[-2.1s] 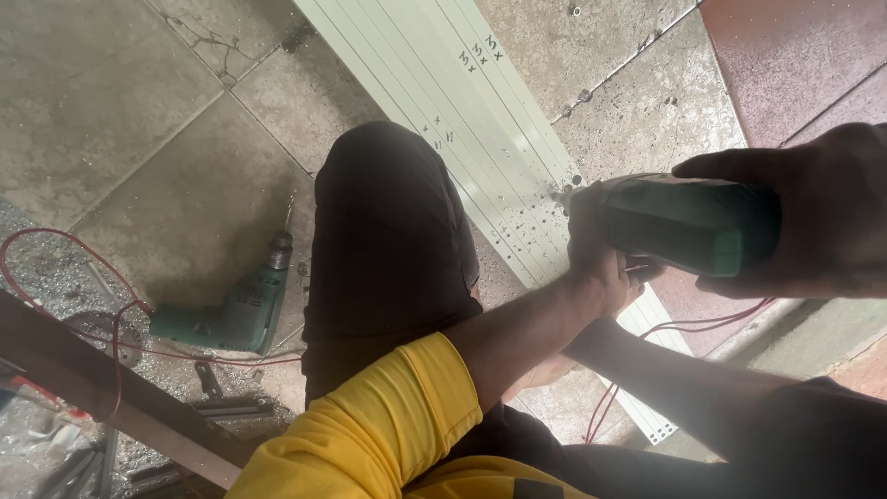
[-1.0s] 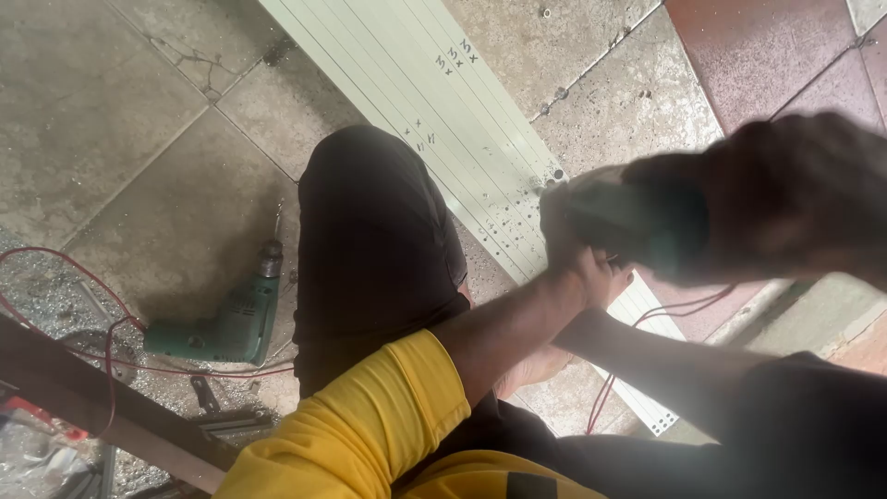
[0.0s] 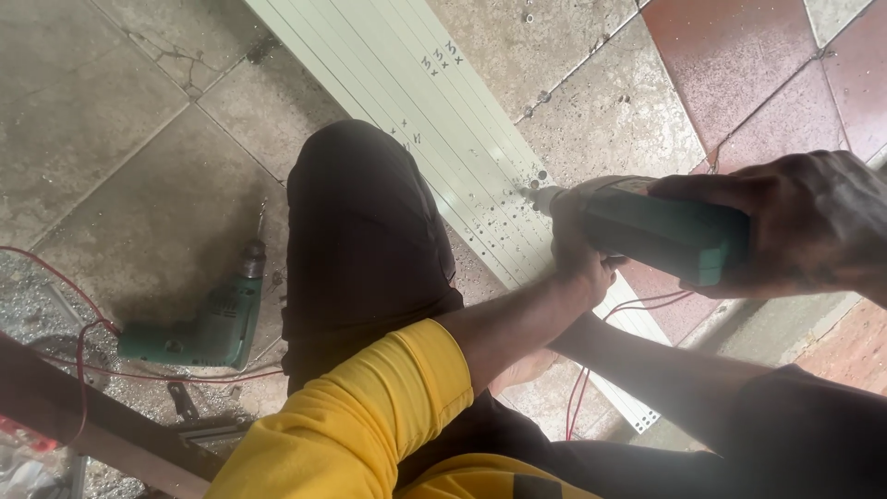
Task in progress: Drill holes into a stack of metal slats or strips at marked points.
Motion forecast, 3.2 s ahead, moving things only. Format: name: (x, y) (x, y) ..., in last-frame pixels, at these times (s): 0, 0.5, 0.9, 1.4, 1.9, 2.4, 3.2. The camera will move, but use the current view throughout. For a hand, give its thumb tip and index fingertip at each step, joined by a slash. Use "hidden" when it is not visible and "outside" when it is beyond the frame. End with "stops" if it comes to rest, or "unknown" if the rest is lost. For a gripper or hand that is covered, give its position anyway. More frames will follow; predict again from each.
large green power drill with step bit: (649, 230) (702, 255) (650, 267) (647, 275) (659, 278) (659, 281) (639, 278)
left hand: (572, 192)/(605, 199) (634, 200)/(646, 204) (683, 262)/(692, 233) (676, 281)/(675, 267) (678, 283)/(736, 223) (679, 288)/(672, 275) (682, 249)/(679, 234)
right hand: (691, 285)/(656, 188) (849, 334)/(781, 271) (741, 303)/(713, 245) (755, 267)/(744, 210) (780, 235)/(776, 206) (786, 235)/(785, 210) (758, 266)/(745, 167)

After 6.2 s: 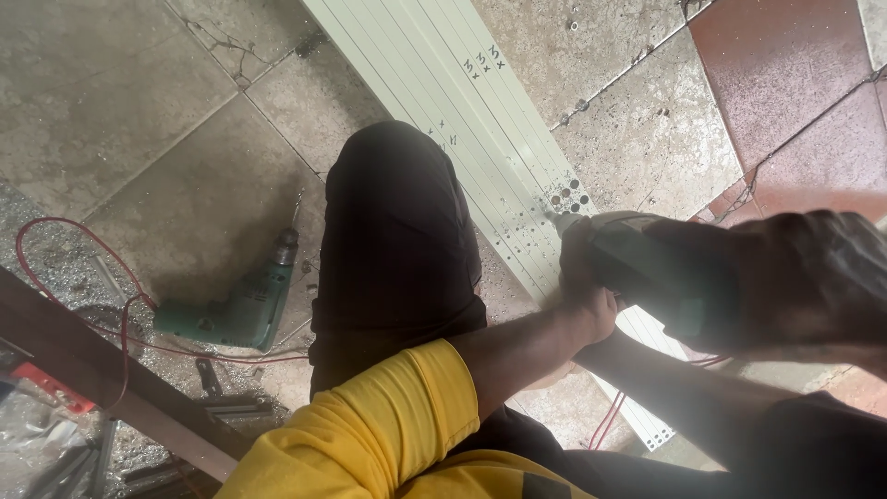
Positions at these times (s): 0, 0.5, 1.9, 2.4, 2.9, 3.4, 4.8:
large green power drill with step bit: (651, 263) (672, 241) (673, 271) (716, 282) (667, 258) (654, 249) (653, 255)
left hand: (581, 220)/(617, 225) (596, 206)/(630, 227) (603, 220)/(630, 229) (637, 224)/(671, 231) (605, 204)/(629, 227) (585, 205)/(622, 221) (583, 212)/(617, 224)
right hand: (761, 307)/(739, 224) (713, 300)/(693, 208) (711, 317)/(683, 230) unknown

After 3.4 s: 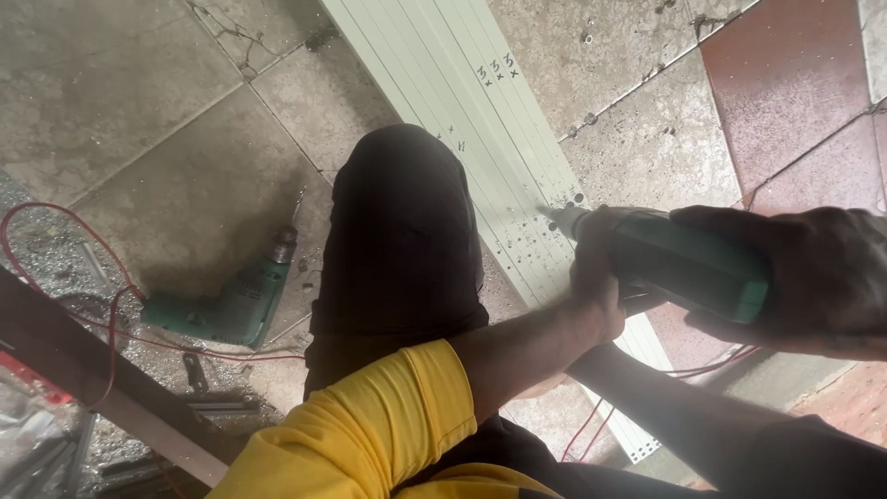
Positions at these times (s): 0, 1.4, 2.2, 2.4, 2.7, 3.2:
large green power drill with step bit: (668, 258) (666, 264) (649, 218) (662, 231) (657, 256) (658, 235)
left hand: (602, 210)/(635, 228) (598, 217)/(629, 232) (591, 209)/(619, 226) (587, 198)/(615, 216) (597, 208)/(627, 217) (593, 203)/(619, 224)
right hand: (694, 319)/(677, 222) (705, 322)/(687, 237) (683, 278)/(668, 188) (692, 286)/(678, 195) (671, 293)/(659, 211) (686, 287)/(674, 199)

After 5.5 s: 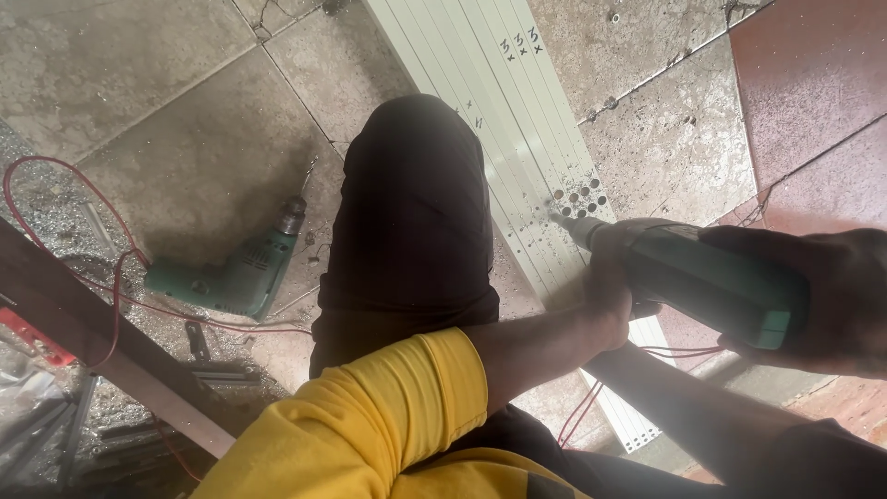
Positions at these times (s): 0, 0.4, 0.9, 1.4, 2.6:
large green power drill with step bit: (690, 274) (663, 290) (694, 268) (647, 289) (722, 299)
left hand: (615, 227)/(637, 246) (613, 229)/(637, 238) (610, 222)/(639, 240) (610, 235)/(637, 233) (685, 234)/(694, 236)

